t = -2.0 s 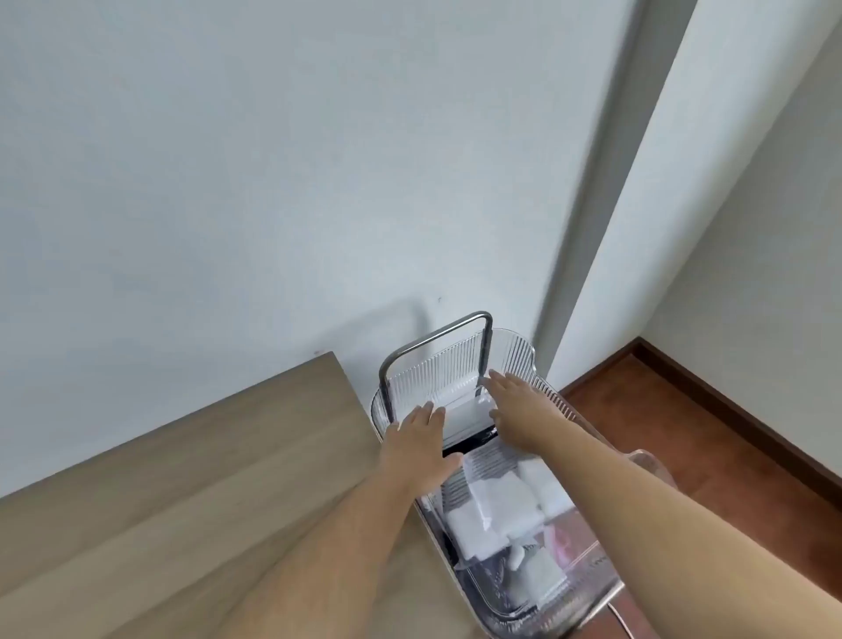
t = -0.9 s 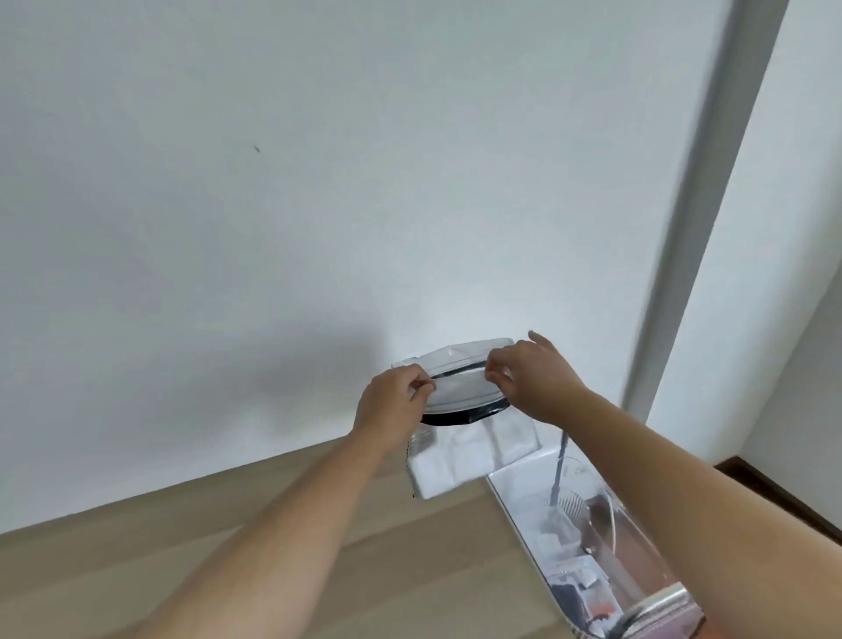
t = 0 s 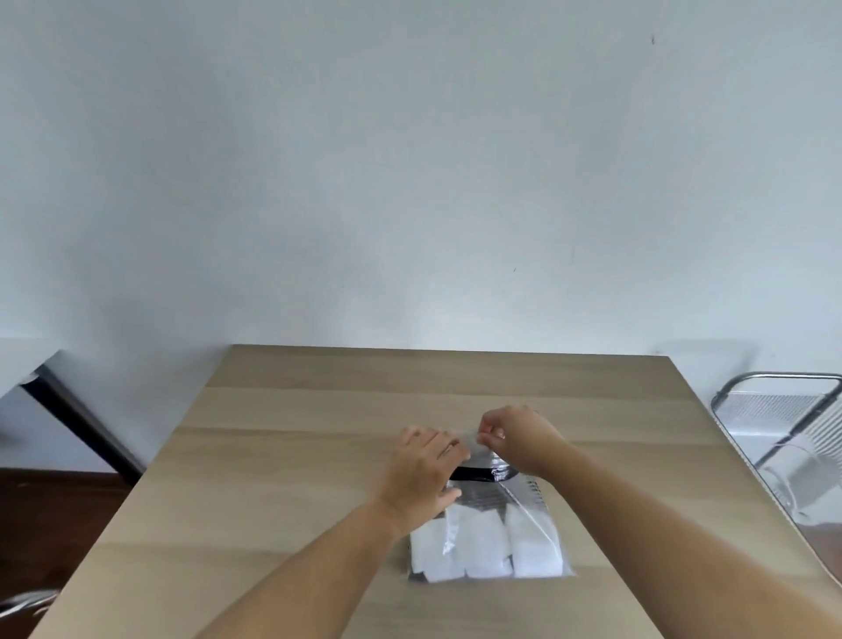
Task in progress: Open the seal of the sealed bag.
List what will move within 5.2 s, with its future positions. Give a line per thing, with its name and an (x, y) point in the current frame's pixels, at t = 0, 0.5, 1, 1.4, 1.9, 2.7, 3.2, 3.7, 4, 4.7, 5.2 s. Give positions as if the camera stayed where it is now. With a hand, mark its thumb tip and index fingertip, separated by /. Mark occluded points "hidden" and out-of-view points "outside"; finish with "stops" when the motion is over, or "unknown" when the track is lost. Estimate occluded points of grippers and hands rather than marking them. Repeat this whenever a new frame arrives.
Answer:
clear black-striped zip bag with white contents: (484, 511) (493, 516) (503, 521) (542, 532) (584, 531) (526, 542) (537, 511) (564, 485) (586, 472) (571, 466) (577, 456)
left hand: (457, 514)/(462, 471) (469, 484)/(470, 473) (490, 466)/(487, 472) (511, 436)/(509, 438) (536, 448)/(544, 458) (484, 432)/(483, 448) (533, 423)/(532, 435) (540, 406)/(545, 421) (522, 392)/(524, 406) (534, 382)/(536, 393) (525, 379)/(525, 389)
right hand: (478, 434)/(480, 440) (488, 434)/(490, 445) (514, 481)/(527, 463) (546, 450)/(545, 444) (551, 437)/(550, 448) (537, 425)/(542, 449) (549, 428)/(536, 417) (556, 398)/(555, 391) (574, 378)/(566, 377) (544, 398)/(541, 383) (566, 363)/(561, 376)

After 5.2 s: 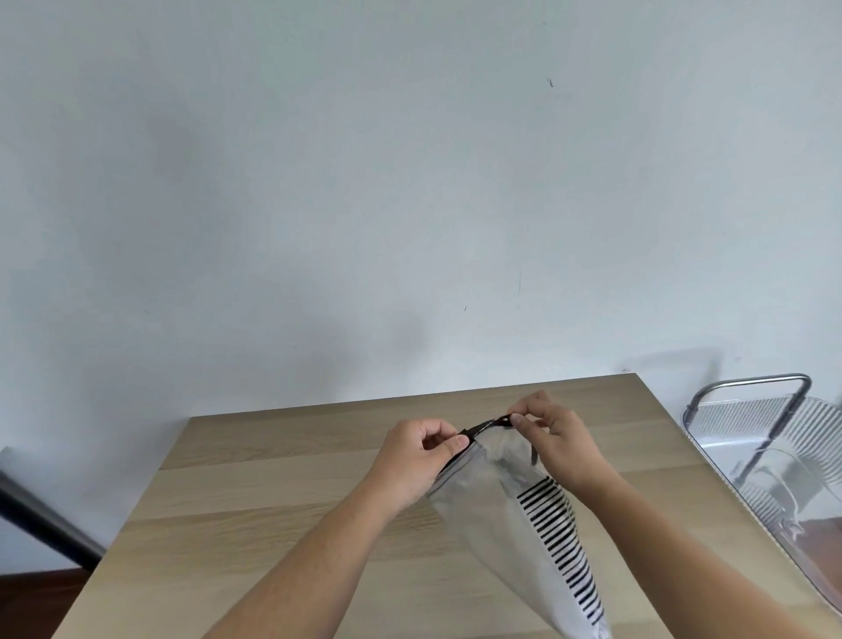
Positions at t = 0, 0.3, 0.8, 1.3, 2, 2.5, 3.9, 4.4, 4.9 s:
clear black-striped zip bag with white contents: (522, 524) (511, 526) (507, 518) (511, 519) (503, 516) (514, 514) (518, 521) (525, 512) (508, 517)
left hand: (468, 437)/(468, 449) (473, 440)/(475, 449) (474, 431)/(479, 446) (467, 429)/(474, 444) (480, 431)/(484, 447) (476, 431)/(478, 457) (473, 434)/(473, 444) (452, 451)/(451, 455) (478, 433)/(474, 443)
right hand: (511, 412)/(506, 428) (496, 415)/(502, 443) (500, 432)/(503, 420) (507, 421)/(495, 417) (490, 421)/(490, 442) (504, 423)/(499, 413) (516, 421)/(512, 408) (505, 419)/(507, 440) (505, 436)/(498, 447)

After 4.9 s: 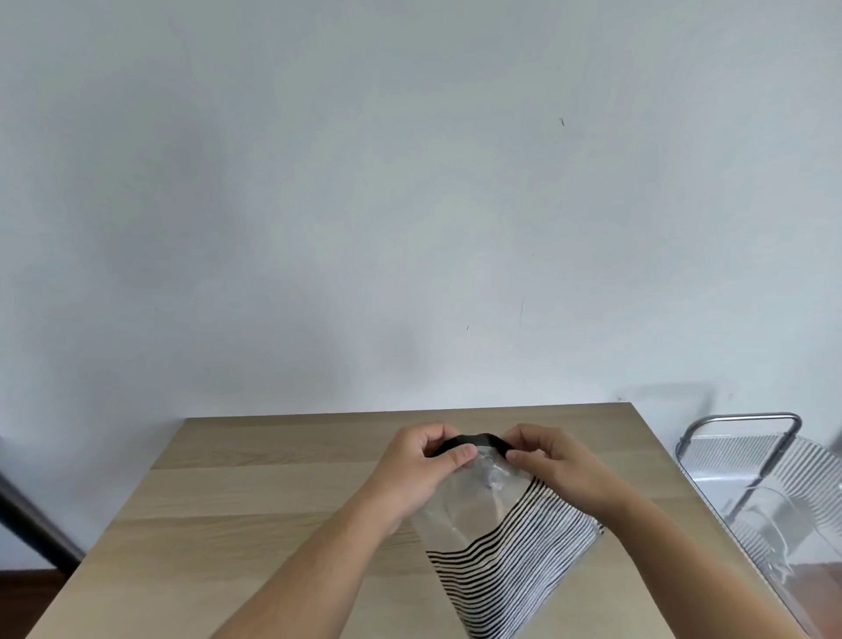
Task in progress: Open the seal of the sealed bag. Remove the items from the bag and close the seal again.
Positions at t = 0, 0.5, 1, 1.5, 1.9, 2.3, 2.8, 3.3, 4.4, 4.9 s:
clear black-striped zip bag with white contents: (503, 532) (513, 519) (495, 483) (496, 477) (502, 490) (461, 485) (487, 476) (476, 469) (498, 486) (494, 442)
left hand: (477, 447)/(473, 457) (452, 460)/(442, 468) (516, 491)/(477, 473) (473, 479)/(460, 481) (486, 483)/(467, 463) (437, 435)/(438, 448) (505, 495)/(471, 476) (479, 461)/(471, 463) (517, 511)/(478, 477) (463, 460)/(454, 464)
right hand: (503, 452)/(496, 462) (506, 445)/(508, 462) (511, 420)/(509, 436) (526, 401)/(524, 421) (525, 390)/(524, 408) (519, 466)/(528, 469) (503, 405)/(510, 430) (496, 398)/(501, 428) (500, 398)/(507, 421) (519, 368)/(522, 389)

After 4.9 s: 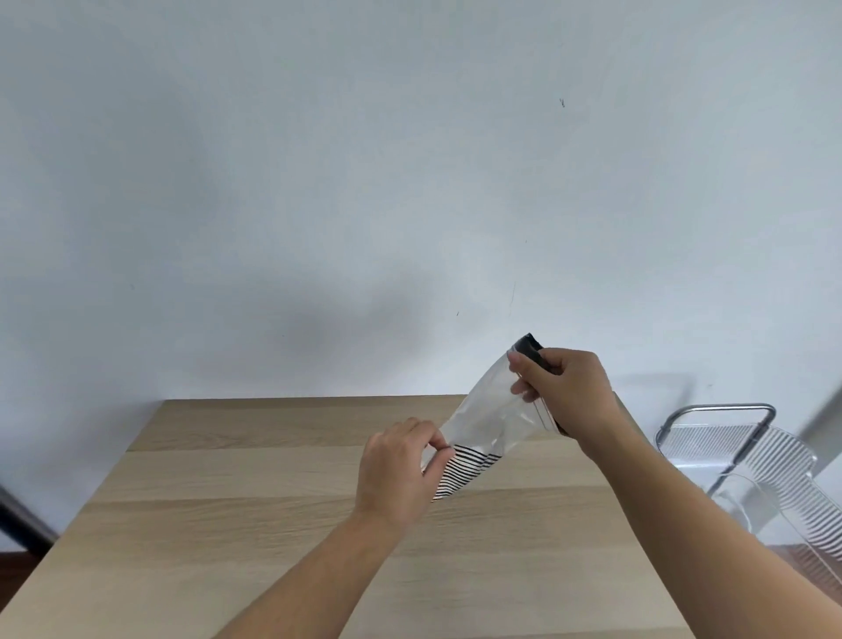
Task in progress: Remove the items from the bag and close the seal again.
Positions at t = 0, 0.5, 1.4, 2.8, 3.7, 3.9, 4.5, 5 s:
clear black-striped zip bag with white contents: (484, 428) (480, 467) (449, 490) (460, 546) (459, 546) (453, 543) (441, 527) (422, 513)
left hand: (452, 445)/(443, 450) (427, 442)/(417, 445) (399, 425)/(399, 425) (414, 442)/(415, 457) (411, 441)/(412, 451) (418, 444)/(417, 440) (395, 431)/(396, 434) (375, 424)/(376, 428)
right hand: (511, 354)/(514, 376) (500, 376)/(512, 393) (480, 442)/(500, 455) (420, 451)/(430, 462) (426, 474)/(446, 477) (425, 472)/(441, 479) (430, 467)/(452, 466) (444, 471)/(469, 469)

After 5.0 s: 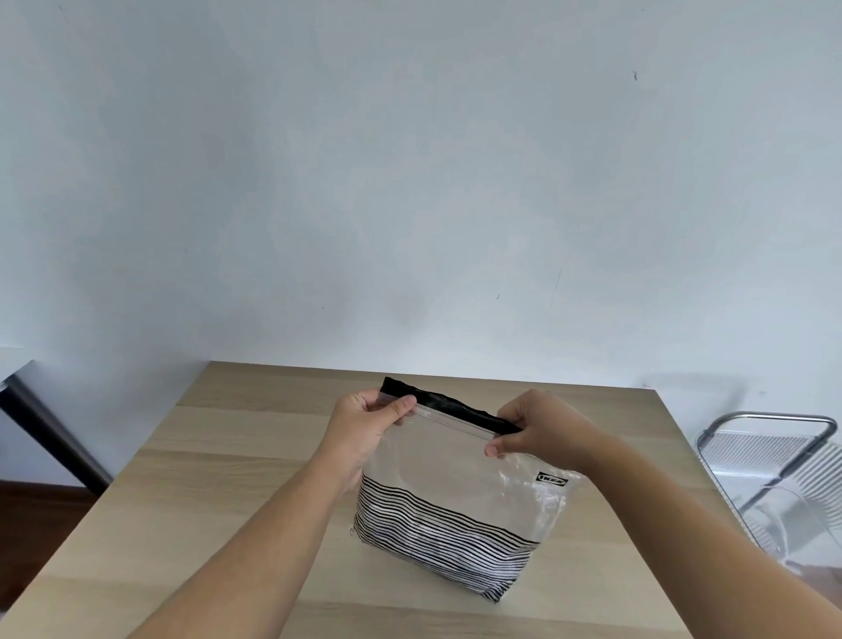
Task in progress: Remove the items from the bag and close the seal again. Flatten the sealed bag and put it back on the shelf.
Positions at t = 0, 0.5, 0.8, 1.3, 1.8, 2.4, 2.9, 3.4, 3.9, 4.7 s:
clear black-striped zip bag with white contents: (457, 490) (449, 483) (446, 480) (444, 483) (502, 504) (462, 487) (459, 479) (461, 537) stops
left hand: (414, 399)/(414, 403) (400, 395)/(400, 401) (394, 393)/(393, 399) (387, 393)/(390, 399) (438, 413)/(442, 412) (389, 410)/(392, 409) (396, 488)/(404, 485) (391, 507)/(374, 493) (447, 509)/(438, 468) (446, 508)/(438, 471)
right hand: (480, 452)/(506, 453) (500, 458)/(520, 454) (517, 451)/(556, 454) (532, 453)/(548, 452) (453, 434)/(464, 436) (548, 437)/(565, 443) (522, 504)/(511, 502) (526, 519)/(534, 513) (458, 516)/(466, 474) (460, 516)/(466, 477)

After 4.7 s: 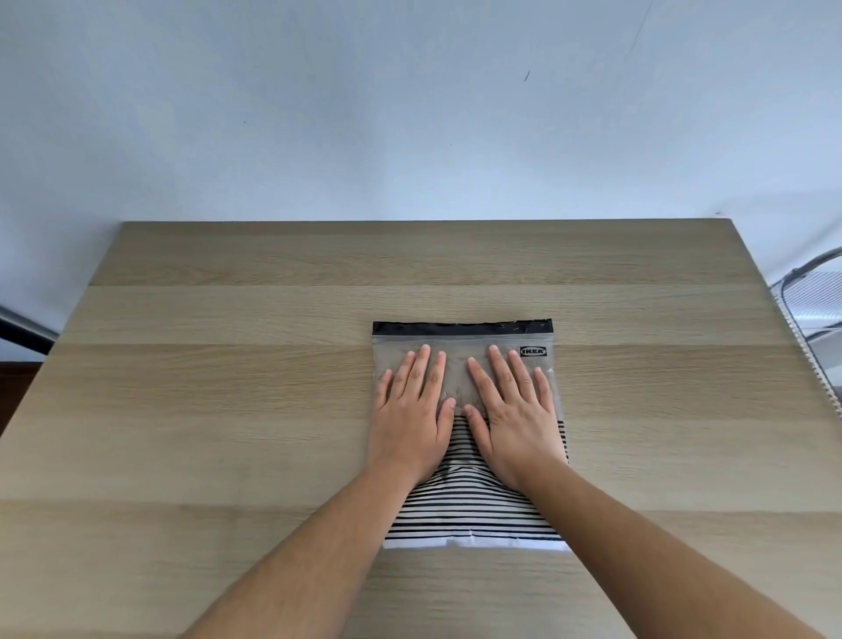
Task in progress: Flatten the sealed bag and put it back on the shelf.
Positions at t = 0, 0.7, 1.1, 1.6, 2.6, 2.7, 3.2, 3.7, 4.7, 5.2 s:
left hand: (449, 395)/(438, 349) (432, 403)/(420, 353) (403, 381)/(380, 333) (447, 389)/(430, 338) (436, 433)/(421, 380) (431, 436)/(415, 378) (400, 381)/(368, 330) (447, 376)/(435, 328) (427, 428)/(413, 373) (381, 421)/(346, 379)
right hand: (467, 402)/(474, 354) (492, 409)/(497, 358) (525, 375)/(536, 332) (457, 384)/(459, 341) (464, 436)/(469, 380) (469, 436)/(472, 379) (520, 383)/(533, 335) (458, 375)/(460, 330) (472, 423)/(474, 371) (548, 417)/(567, 383)

